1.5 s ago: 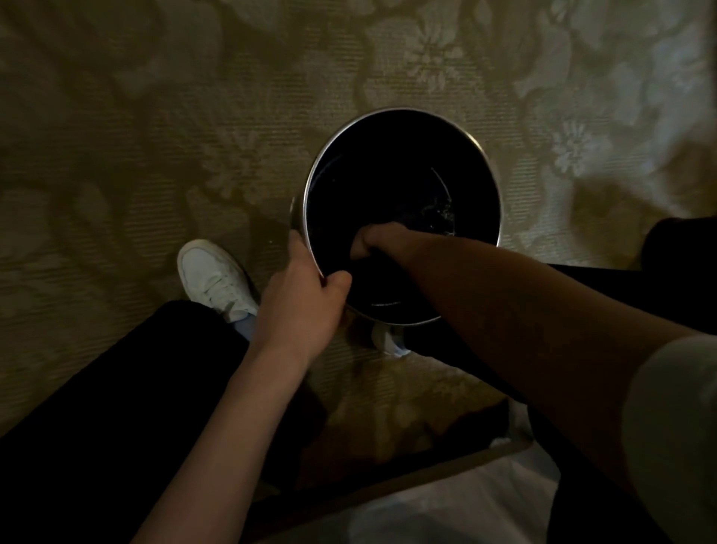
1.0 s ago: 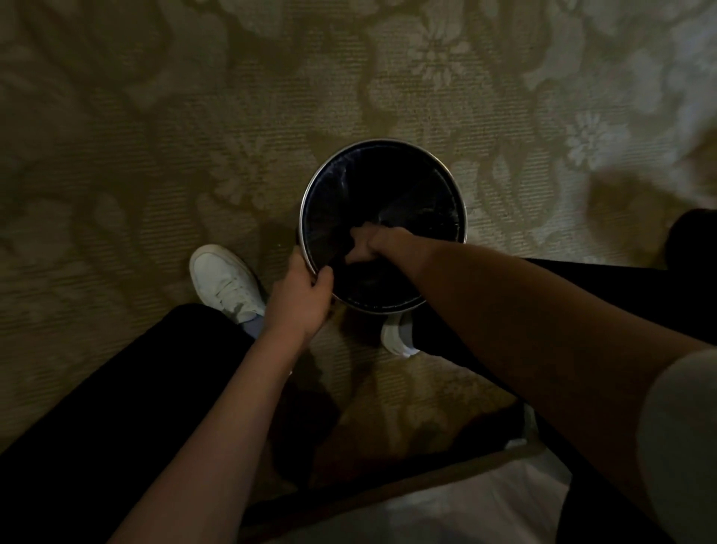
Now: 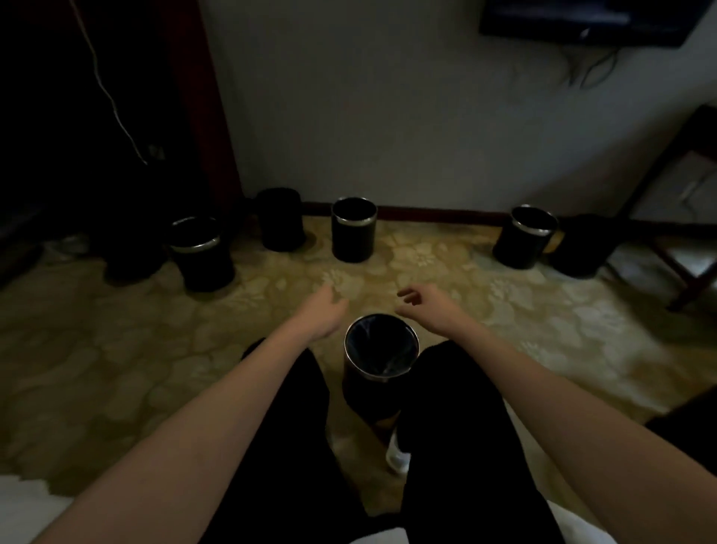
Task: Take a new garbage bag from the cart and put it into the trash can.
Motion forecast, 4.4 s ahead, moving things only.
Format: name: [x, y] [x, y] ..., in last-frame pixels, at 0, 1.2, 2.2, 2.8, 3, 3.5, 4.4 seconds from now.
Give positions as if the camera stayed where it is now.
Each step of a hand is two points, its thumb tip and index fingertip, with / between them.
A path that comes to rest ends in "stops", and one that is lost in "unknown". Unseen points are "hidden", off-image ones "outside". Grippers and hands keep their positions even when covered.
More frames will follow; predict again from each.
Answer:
left hand: [344, 299]/[334, 288] [144, 20]/[160, 28] outside outside outside outside outside
right hand: [394, 310]/[398, 297] [193, 25]/[192, 36] outside outside outside outside outside

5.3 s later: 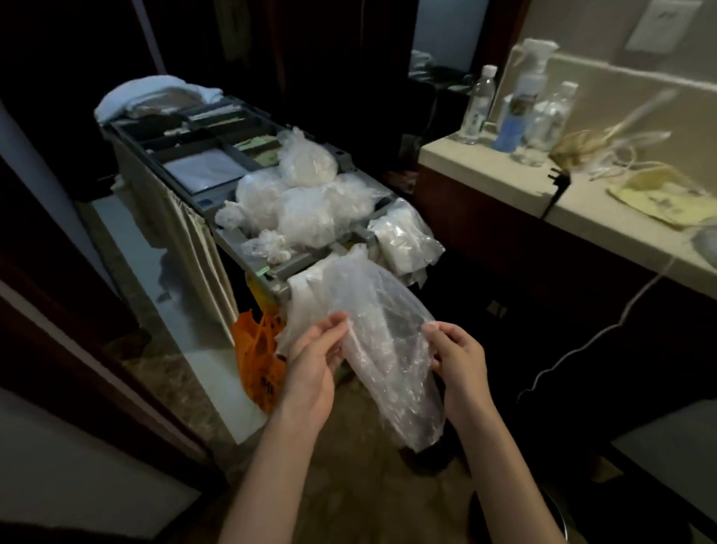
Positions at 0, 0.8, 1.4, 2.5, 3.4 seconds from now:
clear plastic garbage bag: [383, 342] outside hidden hidden hidden
left hand: [347, 328]/[349, 316] outside unknown
right hand: [424, 325]/[419, 326] outside unknown

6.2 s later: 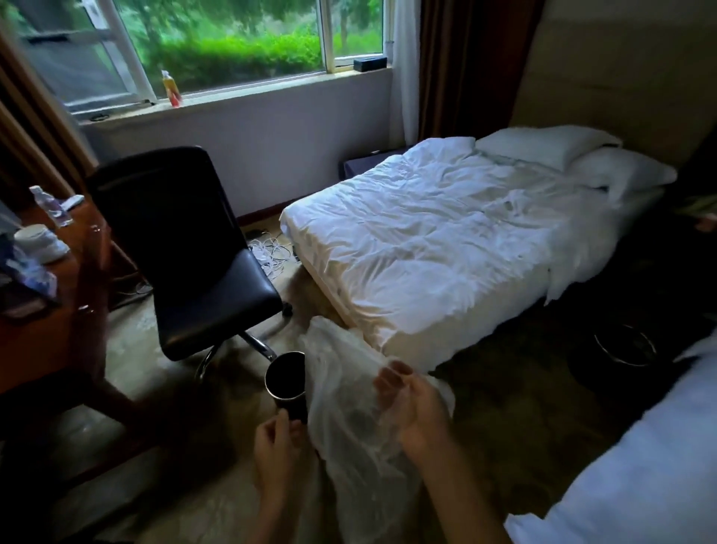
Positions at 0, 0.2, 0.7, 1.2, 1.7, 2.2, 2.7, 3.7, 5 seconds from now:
clear plastic garbage bag: [361, 421] [389, 379] [400, 304] [309, 252] [217, 246] [201, 308] [317, 365] [380, 295] [382, 315]
left hand: [282, 413]/[290, 422] [329, 383]/[335, 392] [345, 280]/[353, 286] [260, 249]/[270, 251] [188, 277]/[194, 275] [246, 342]/[242, 334] [347, 369]/[344, 365] [368, 295]/[368, 298] [382, 318]/[381, 317]
right hand: [404, 375]/[388, 366] [420, 359]/[412, 350] [412, 283]/[399, 275] [307, 236]/[294, 235] [207, 254]/[203, 253] [233, 323]/[232, 328] [341, 366]/[348, 363] [351, 280]/[346, 292] [369, 313]/[360, 325]

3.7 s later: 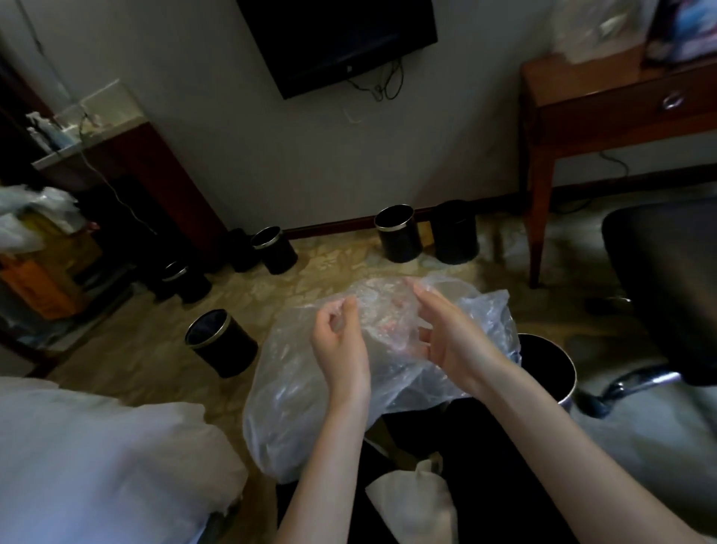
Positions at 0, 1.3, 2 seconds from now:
clear plastic garbage bag: [364, 359] [352, 365] [330, 355]
left hand: [349, 296]/[354, 304] [340, 352]/[347, 354] [244, 332]/[288, 352]
right hand: [409, 283]/[399, 277] [343, 308]/[341, 290] [379, 295]/[380, 282]

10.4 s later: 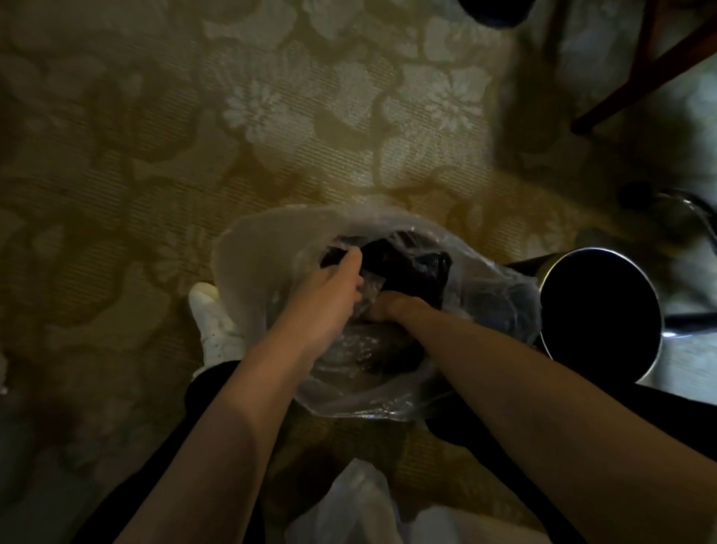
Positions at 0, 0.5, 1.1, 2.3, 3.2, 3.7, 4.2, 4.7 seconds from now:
clear plastic garbage bag: [370, 312] [386, 306] [409, 301] [391, 313] [389, 293] [392, 289] [386, 287] [393, 293]
left hand: [354, 245]/[370, 280] [396, 317]/[392, 332] [338, 278]/[343, 248] [368, 393]/[310, 321] [350, 311]/[328, 314] [348, 304]/[317, 300] [338, 314]/[320, 317] [366, 355]/[338, 357]
right hand: [350, 316]/[364, 298] [373, 296]/[374, 286] [460, 233]/[453, 184] [494, 342]/[482, 340] [358, 342]/[363, 345] [357, 336]/[361, 305] [373, 304]/[375, 292] [466, 313]/[473, 324]

